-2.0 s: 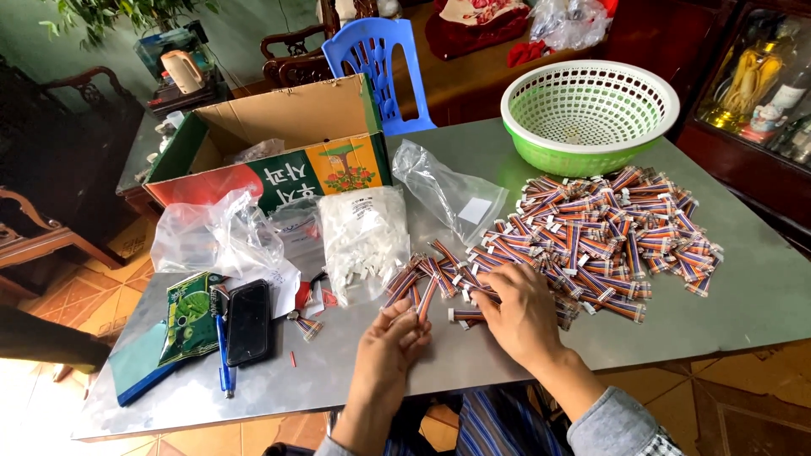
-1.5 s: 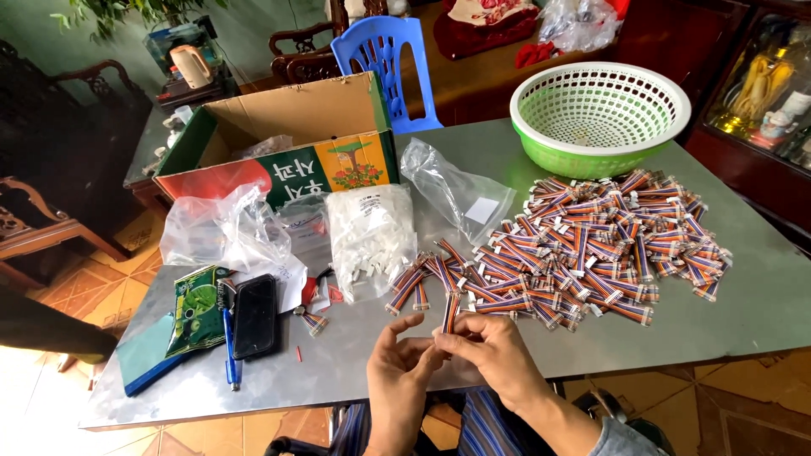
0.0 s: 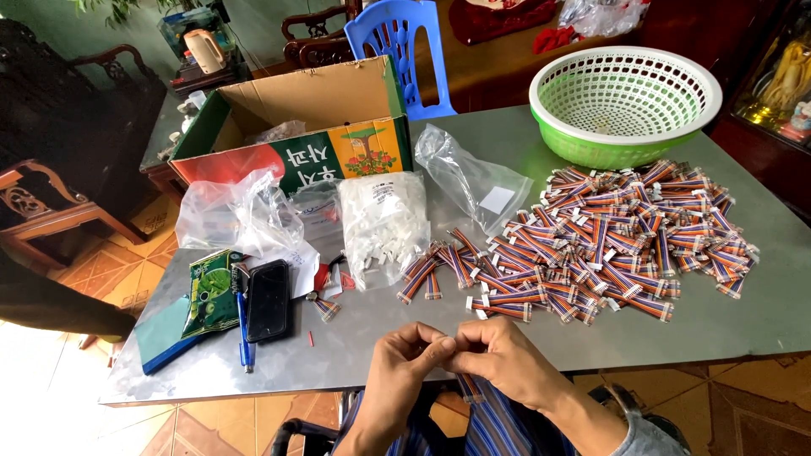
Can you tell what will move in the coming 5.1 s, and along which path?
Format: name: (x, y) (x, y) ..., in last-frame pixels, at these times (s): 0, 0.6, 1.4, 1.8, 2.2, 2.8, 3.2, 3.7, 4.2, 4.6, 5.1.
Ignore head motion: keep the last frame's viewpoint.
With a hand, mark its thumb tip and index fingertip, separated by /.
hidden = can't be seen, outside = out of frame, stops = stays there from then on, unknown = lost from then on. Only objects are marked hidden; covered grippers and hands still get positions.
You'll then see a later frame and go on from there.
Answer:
multicolored ribbon cable: (465, 377) (461, 329) (465, 319) (457, 329) (451, 336) (445, 340) (445, 340) (448, 341) stops
small white plastic connector: hidden hidden (423, 316) (433, 339) (425, 335) (427, 332) (429, 334) (434, 338) stops
left hand: (453, 339)/(449, 352) (409, 282)/(414, 285) (425, 318)/(426, 313) (439, 341)/(436, 338) (431, 335)/(427, 333) (420, 328)/(429, 320) (423, 331)/(431, 323) (429, 334)/(437, 328) (436, 347)/(441, 335) (434, 341)/(442, 330) (432, 341)/(440, 329)
right hand: (442, 361)/(466, 371) (453, 326)/(453, 335) (456, 321)/(459, 333) (451, 330)/(448, 337) (446, 337)/(444, 346) (443, 341)/(444, 354) (443, 341)/(446, 355) (446, 340)/(454, 360) (448, 342)/(459, 358) (448, 339)/(452, 353) (445, 339)/(450, 355)

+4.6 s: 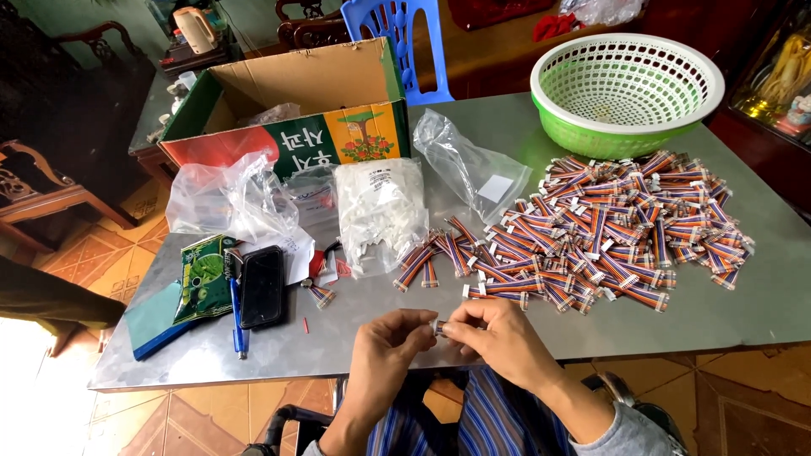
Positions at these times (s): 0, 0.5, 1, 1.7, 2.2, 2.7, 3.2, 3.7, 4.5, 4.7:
multicolored ribbon cable: (449, 329) (447, 328) (448, 327) (442, 326) (440, 327) (442, 320) (478, 291) (496, 289) (509, 290) (509, 290)
multicolored ribbon cable: (412, 270) (412, 270) (412, 270) (412, 270) (412, 270) (412, 270) (413, 266) (441, 281) (454, 326) (447, 343)
small white plastic connector: (435, 327) (434, 326) (433, 325) hidden hidden hidden (467, 284) (472, 288) (486, 293) (486, 293)
left hand: (430, 328)/(438, 317) (428, 328)/(436, 317) (427, 326)/(436, 316) (431, 320)/(438, 333) (428, 316)/(430, 335) (431, 311)/(432, 333) (410, 277)/(411, 279) (440, 306)/(433, 287) (454, 352)/(437, 310) (431, 326)/(432, 317)
right hand: (444, 326)/(448, 340) (441, 326)/(446, 342) (440, 333)/(444, 344) (434, 328)/(438, 343) (434, 329)/(439, 343) (436, 321)/(447, 340) (473, 291)/(476, 307) (470, 283)/(474, 275) (446, 320)/(448, 327) (435, 335)/(441, 343)

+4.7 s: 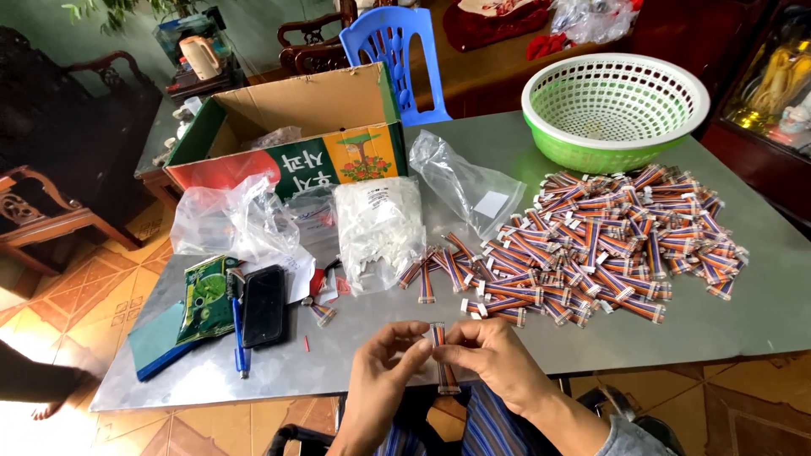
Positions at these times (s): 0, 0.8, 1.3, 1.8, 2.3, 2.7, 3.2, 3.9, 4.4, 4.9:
multicolored ribbon cable: (444, 358) (455, 381) (439, 329) (443, 337) stops
left hand: (428, 342)/(429, 333) (440, 346)/(434, 356) (430, 325)/(433, 325) (393, 264)/(380, 260) (383, 309)/(376, 279) (385, 297)/(366, 294) (372, 292)/(369, 293) (419, 327)/(425, 321) (423, 328)/(429, 323) (423, 331)/(429, 326)
right hand: (431, 350)/(438, 359) (433, 367)/(458, 377) (435, 334)/(440, 345) (438, 339)/(446, 350) (439, 340)/(447, 352) (440, 342)/(447, 354) (441, 339)/(447, 351) (444, 339)/(444, 350) (444, 338)/(446, 353) (445, 340)/(450, 354)

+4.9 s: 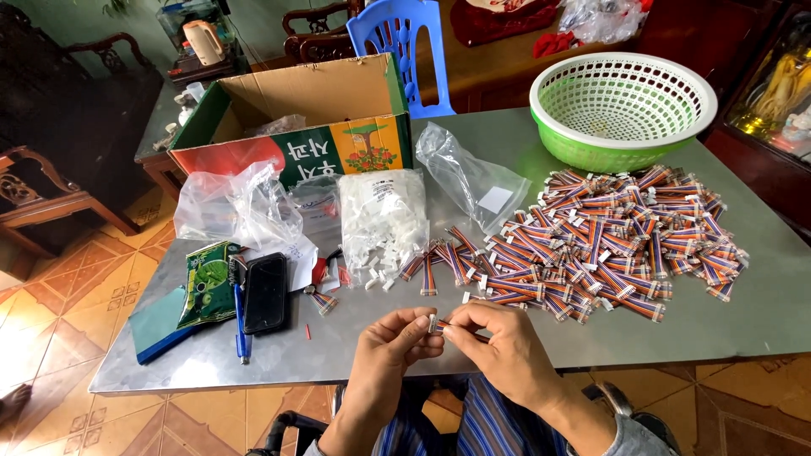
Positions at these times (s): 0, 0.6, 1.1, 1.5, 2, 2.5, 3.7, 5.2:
multicolored ribbon cable: (450, 328) (449, 330) (449, 333) (449, 331) (448, 333) (445, 333) (432, 327) (434, 322)
left hand: (426, 321)/(432, 316) (426, 321)/(433, 317) (434, 333)/(438, 321) (429, 332)/(436, 322) (429, 329)/(435, 321) (428, 331)/(435, 322) (424, 315)/(427, 331) (423, 314)/(424, 332)
right hand: (448, 329)/(454, 343) (446, 329)/(457, 348) (454, 334)/(463, 351) (446, 329)/(451, 341) (442, 336)/(446, 346) (436, 336)/(441, 351) (432, 328)/(433, 339) (426, 328)/(425, 340)

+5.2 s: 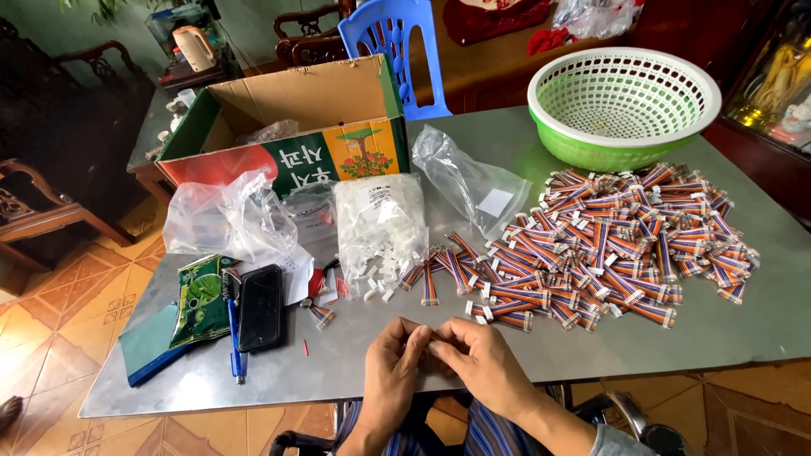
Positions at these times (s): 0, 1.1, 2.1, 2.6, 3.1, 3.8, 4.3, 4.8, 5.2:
multicolored ribbon cable: (437, 336) (492, 304) (455, 342) (484, 317) hidden hidden hidden hidden hidden
multicolored ribbon cable: (428, 284) (448, 263) (442, 322) (425, 323) (446, 328) (447, 349) (452, 371) (456, 381) (457, 388)
small white plastic connector: hidden (483, 293) (447, 336) (464, 311) hidden hidden hidden hidden hidden
left hand: (425, 327)/(427, 346) (469, 275)/(455, 287) (440, 332)/(442, 348) (421, 352)/(432, 344) (447, 353)/(422, 329) (453, 378)/(433, 326) (442, 362)/(440, 345) (442, 349)/(443, 355) (445, 354)/(443, 360)
right hand: (428, 342)/(428, 355) (488, 306)/(490, 322) (446, 343)/(454, 365) (469, 321)/(483, 346) (456, 333)/(451, 324) (439, 354)/(446, 367) (441, 358)/(447, 368) (438, 364)/(457, 378) (437, 370)/(454, 383)

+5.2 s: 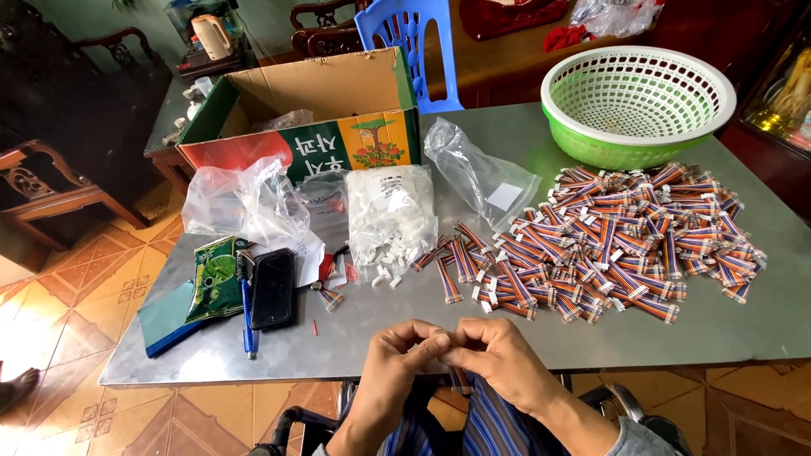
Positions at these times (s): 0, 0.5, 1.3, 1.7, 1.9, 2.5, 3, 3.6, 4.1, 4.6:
multicolored ribbon cable: (457, 369) (449, 333) (462, 320) (459, 322) (461, 322) (457, 324) (459, 325) (458, 330) stops
left hand: (447, 337)/(445, 343) (441, 322)/(438, 333) (400, 282)/(394, 285) (441, 325)/(441, 323) (443, 321)/(439, 320) (433, 315)/(442, 305) (437, 319)/(444, 310) (440, 327)/(447, 316) (441, 325)/(448, 317) (446, 330)/(451, 318)
right hand: (439, 352)/(455, 365) (440, 334)/(447, 350) (459, 319)/(461, 333) (457, 319)/(456, 335) (455, 321)/(454, 335) (456, 325)/(455, 338) (457, 325)/(465, 340) (459, 330)/(469, 347) stops

